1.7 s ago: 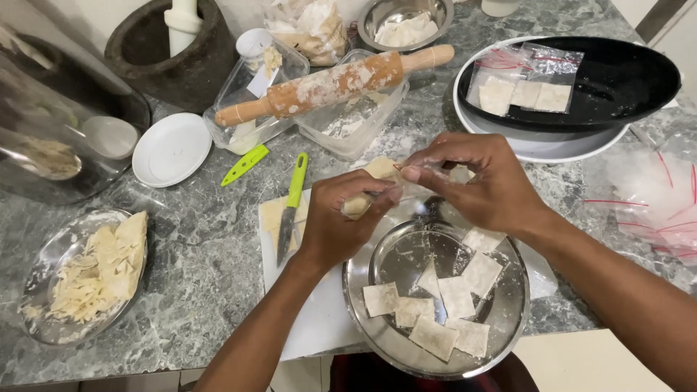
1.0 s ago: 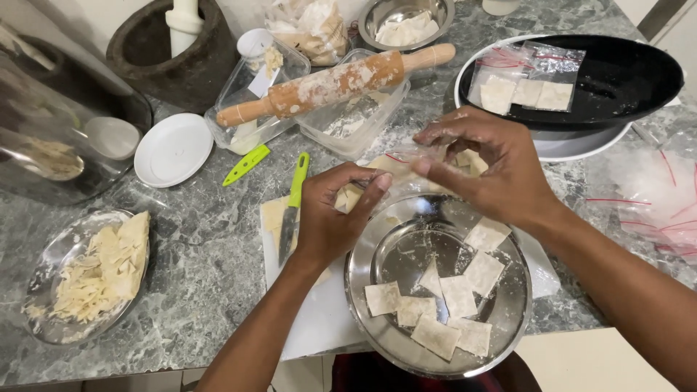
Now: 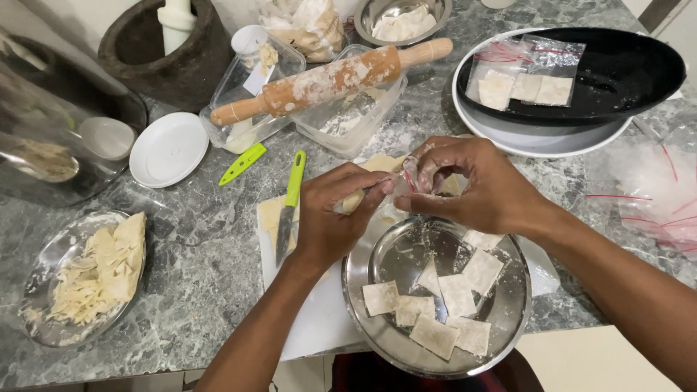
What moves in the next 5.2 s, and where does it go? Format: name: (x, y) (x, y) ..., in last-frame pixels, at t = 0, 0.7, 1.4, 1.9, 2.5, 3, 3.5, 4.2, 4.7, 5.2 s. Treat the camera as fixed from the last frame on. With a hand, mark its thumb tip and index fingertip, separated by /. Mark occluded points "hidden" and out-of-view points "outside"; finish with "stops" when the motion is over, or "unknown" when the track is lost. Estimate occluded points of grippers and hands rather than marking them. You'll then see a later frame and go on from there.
small clear zip bag with red seal: (401, 187) (404, 192) (405, 178) (398, 183) (392, 187) (392, 188) (392, 191) (380, 182) (376, 179) (360, 165)
left hand: (390, 185)/(392, 178) (394, 191)/(398, 181) (386, 185)/(381, 161) (389, 190)/(386, 170) (383, 186)/(382, 176) (380, 188)/(385, 178) (388, 188)/(386, 175) (409, 200)/(372, 159) (398, 194)/(351, 156) (381, 175)/(326, 135)
right hand: (400, 204)/(419, 196) (406, 197)/(416, 187) (414, 182)/(425, 142) (403, 191)/(418, 153) (407, 191)/(413, 181) (404, 189)/(414, 174) (408, 188)/(410, 174) (392, 189)/(405, 179) (408, 185)/(399, 174) (439, 267)/(416, 259)

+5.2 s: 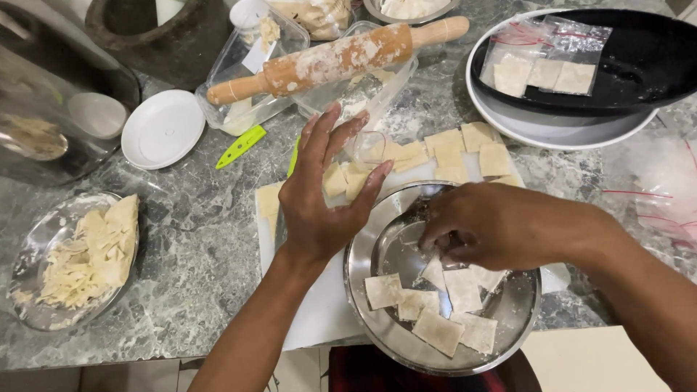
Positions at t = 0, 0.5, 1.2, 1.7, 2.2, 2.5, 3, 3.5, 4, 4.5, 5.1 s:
small clear zip bag with red seal: (368, 151) (370, 155) (377, 155) (388, 172) (395, 175) (398, 178) (398, 178) (400, 181) (395, 178) (394, 178) (395, 170)
floured dough square: (383, 291) (383, 291) (407, 236) (432, 163) (429, 175) (425, 179) (418, 178) (417, 180) (413, 176) (396, 180) (386, 183)
left hand: (389, 163)/(333, 117) (390, 166)/(339, 119) (397, 171)/(351, 120) (417, 193)/(379, 134) (419, 195)/(395, 141) (423, 196)/(399, 142) (423, 202)/(393, 140) (423, 199)/(400, 144) (419, 197)/(390, 139) (417, 193)/(389, 137) (419, 190)/(367, 114)
right hand: (445, 261)/(421, 251) (388, 303)/(387, 272) (411, 230)/(398, 230) (430, 159)/(425, 135) (418, 175)/(427, 155) (420, 176)/(426, 171) (420, 175)/(422, 144) (415, 178)/(432, 149) (419, 173)/(422, 129) (407, 187)/(403, 128) (411, 176)/(417, 129)

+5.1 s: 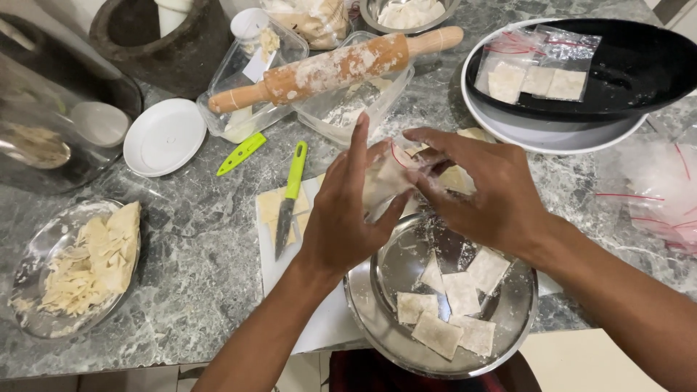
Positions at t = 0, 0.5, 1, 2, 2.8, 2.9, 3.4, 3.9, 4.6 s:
small clear zip bag with red seal: (390, 174) (390, 179) (404, 185) (540, 36) (501, 69) stops
floured dough square: (381, 187) (384, 189) (400, 200) (535, 58) (499, 86) stops
small clear zip bag with red seal: hidden hidden hidden hidden hidden hidden (640, 171) (441, 155) (461, 159)
small clear zip bag with red seal: hidden hidden hidden hidden hidden hidden (644, 177) (452, 164) (474, 163)
left hand: (414, 194)/(363, 121) (405, 192)/(361, 124) (396, 177)/(393, 169) (355, 157)/(339, 127) (357, 153)/(367, 155) (355, 154)/(363, 155) (366, 159)/(370, 157) (393, 189)/(386, 150) (401, 191)/(386, 149)
right hand: (406, 180)/(411, 135) (405, 177)/(410, 151) (409, 182)/(400, 130) (555, 25)/(561, 25) (658, 140)/(679, 142) (633, 154)/(666, 163) (656, 162)/(685, 169) (459, 144)/(456, 135) (479, 146)/(478, 138)

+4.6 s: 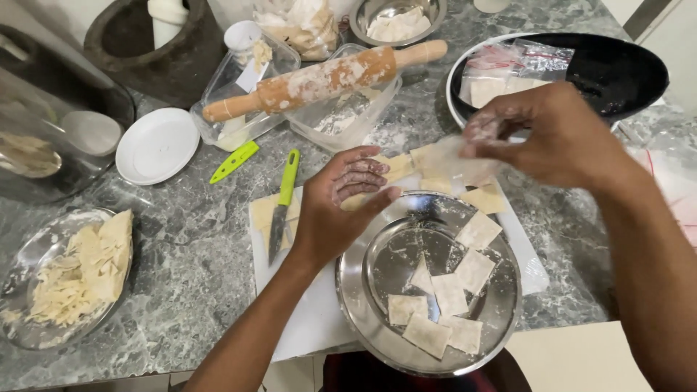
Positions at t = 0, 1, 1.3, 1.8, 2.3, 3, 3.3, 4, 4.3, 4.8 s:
small clear zip bag with red seal: (452, 163) (381, 155) (379, 155) (381, 160) (380, 163) (396, 156) (402, 153) (389, 185) (386, 181) (372, 172)
small clear zip bag with red seal: (464, 167) (438, 166) (490, 186) (496, 191) stops
left hand: (395, 194)/(380, 154) (361, 163)/(366, 145) (358, 160)/(355, 150) (361, 163)/(354, 154) (358, 161)/(353, 152) (363, 163)/(358, 156) (255, 147)/(333, 116) (412, 220)/(394, 167) (408, 209)/(374, 154) (392, 189)/(346, 142)
right hand: (468, 151)/(467, 144) (445, 159)/(442, 157) (499, 170)/(515, 194) (444, 153)/(433, 161) (416, 187)/(419, 186) (420, 155)/(427, 173) (426, 147)/(429, 167) (393, 189)/(415, 200) (425, 154)/(418, 186) (422, 252)/(406, 254)

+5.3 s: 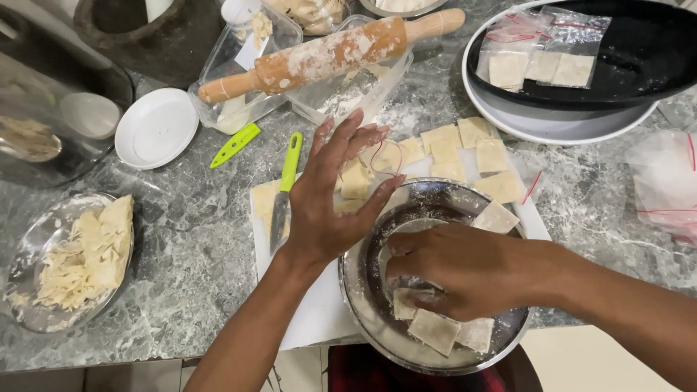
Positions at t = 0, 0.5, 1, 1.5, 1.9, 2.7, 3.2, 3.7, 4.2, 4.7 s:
small clear zip bag with red seal: (381, 159) (383, 159) (383, 160) (390, 172) (392, 173) (386, 169) (385, 175) (388, 178) (393, 175) (402, 165)
floured dough square: (409, 304) (407, 306) (429, 226) (430, 163) (417, 163) (407, 168) (400, 172) (394, 176) (389, 180) (400, 176)
left hand: (400, 176)/(353, 125) (402, 175)/(354, 129) (403, 178)/(354, 120) (415, 198)/(384, 143) (416, 198)/(387, 142) (410, 189)/(373, 136) (413, 195)/(385, 138) (411, 193)/(396, 152) (416, 195)/(395, 149) (389, 175)/(375, 132)
right hand: (405, 304)/(402, 294) (402, 315)/(382, 295) (422, 228)/(418, 227) (434, 156)/(439, 151) (426, 161)/(433, 152) (417, 171)/(421, 177) (413, 166)/(408, 180) (399, 186)/(408, 159) (400, 183)/(402, 173) (424, 157)/(422, 143)

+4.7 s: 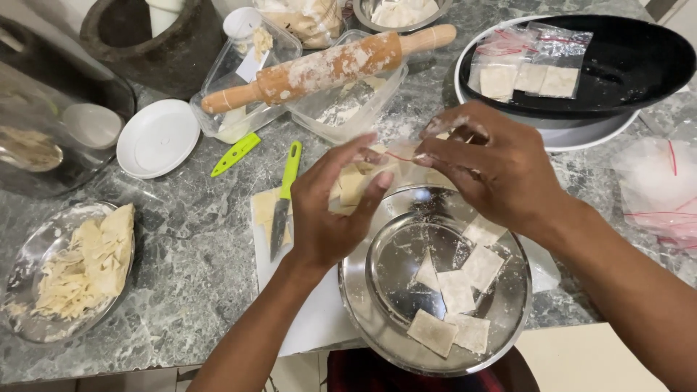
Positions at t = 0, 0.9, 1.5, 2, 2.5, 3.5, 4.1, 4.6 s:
small clear zip bag with red seal: (399, 169) (399, 188) (545, 31) (501, 66) stops
floured dough square: (396, 180) (399, 198) (535, 57) (496, 84) stops
left hand: (386, 179)/(373, 139) (379, 168)/(383, 166) (362, 160)/(367, 145) (359, 159)/(363, 145) (363, 164)/(365, 149) (375, 169)/(367, 145) (398, 193)/(369, 139) (393, 190)/(368, 141)
right hand: (419, 163)/(417, 148) (414, 172)/(409, 170) (561, 3)/(566, 25) outside/(673, 8) (679, 158)/(696, 146) unknown

